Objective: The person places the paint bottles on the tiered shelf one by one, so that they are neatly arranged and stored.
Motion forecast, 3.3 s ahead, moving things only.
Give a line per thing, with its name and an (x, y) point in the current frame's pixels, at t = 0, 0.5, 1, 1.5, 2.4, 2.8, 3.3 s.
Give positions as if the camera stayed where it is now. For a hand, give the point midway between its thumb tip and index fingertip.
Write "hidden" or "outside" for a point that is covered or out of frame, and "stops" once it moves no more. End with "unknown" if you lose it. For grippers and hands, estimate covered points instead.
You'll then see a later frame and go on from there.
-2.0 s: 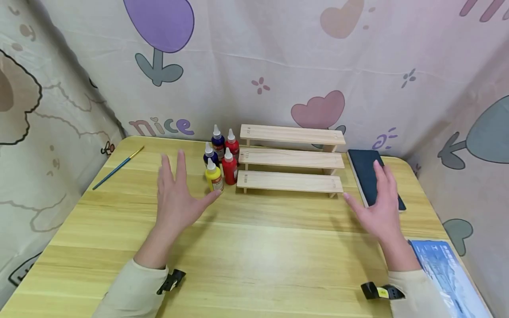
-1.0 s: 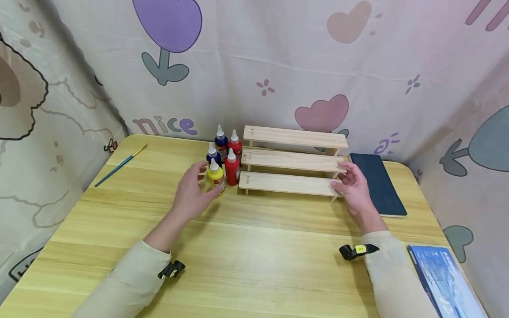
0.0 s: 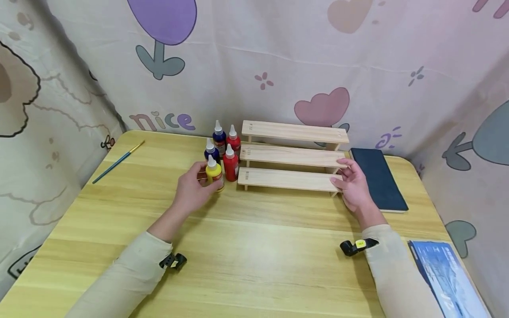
yellow paint bottle: (214, 172) (215, 173) (212, 174) (215, 166) (232, 114) (250, 103) (262, 109)
left hand: (210, 173) (210, 170) (207, 170) (208, 162) (227, 106) (246, 94) (261, 101)

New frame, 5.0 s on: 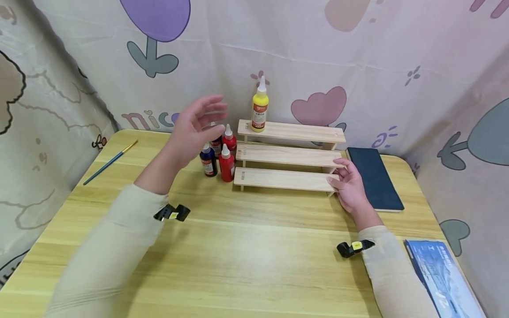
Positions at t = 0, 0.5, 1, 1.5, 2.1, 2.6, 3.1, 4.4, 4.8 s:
red paint bottle: (227, 165) (227, 165) (227, 165) (227, 165) (227, 168) (224, 180) (225, 185) (230, 183) (242, 171)
left hand: (218, 111) (211, 152) (219, 155) (222, 156) (220, 158) (217, 170) (220, 177) (224, 175) (238, 161)

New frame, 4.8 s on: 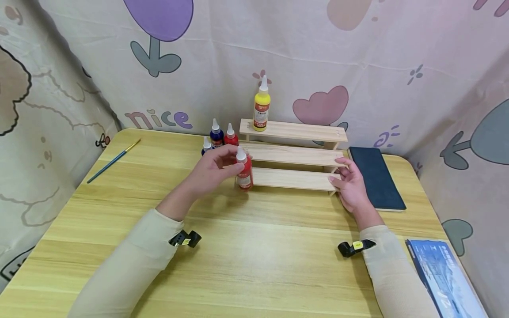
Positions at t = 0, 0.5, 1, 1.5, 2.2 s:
red paint bottle: (243, 170) (268, 147) (300, 130) (328, 114) (336, 114)
left hand: (239, 160) (266, 133) (303, 114) (335, 98) (344, 98)

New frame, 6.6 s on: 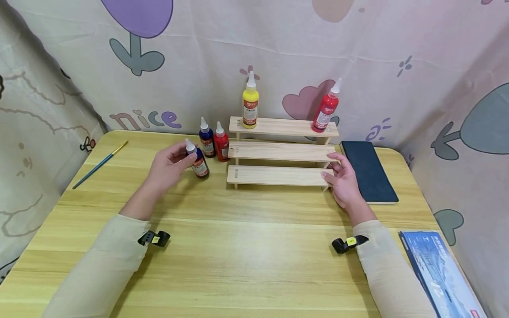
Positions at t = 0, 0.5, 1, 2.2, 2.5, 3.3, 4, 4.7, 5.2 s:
dark blue paint bottle: (196, 161) (204, 150) (220, 136) (249, 133) stops
left hand: (189, 149) (197, 138) (215, 121) (249, 119) (249, 121) (236, 121) (185, 127) (198, 126) (196, 129)

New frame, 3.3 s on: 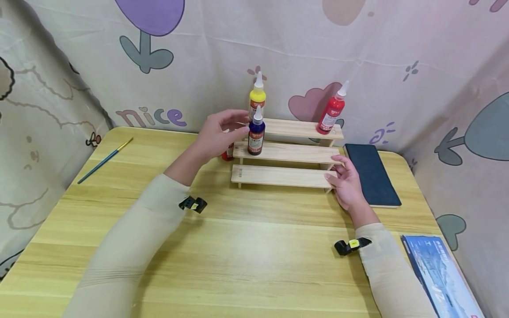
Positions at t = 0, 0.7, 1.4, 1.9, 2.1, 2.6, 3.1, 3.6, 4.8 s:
dark blue paint bottle: (218, 135) (218, 135) (212, 138) (209, 140) (209, 140) (208, 140) (203, 144) (206, 148) (266, 162)
left hand: (243, 121) (192, 126) (204, 125) (202, 128) (203, 129) (201, 130) (195, 132) (195, 135) (264, 152)

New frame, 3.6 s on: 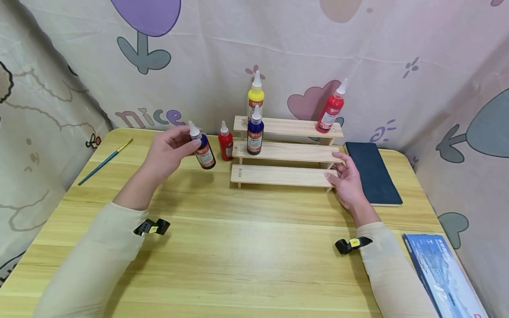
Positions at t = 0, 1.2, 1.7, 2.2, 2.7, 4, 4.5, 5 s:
dark blue paint bottle: (203, 148) (264, 162) (289, 151) (312, 138) (324, 136) (329, 137) stops
left hand: (193, 136) (263, 152) (292, 138) (318, 123) (332, 122) (324, 134) (307, 166) (258, 169)

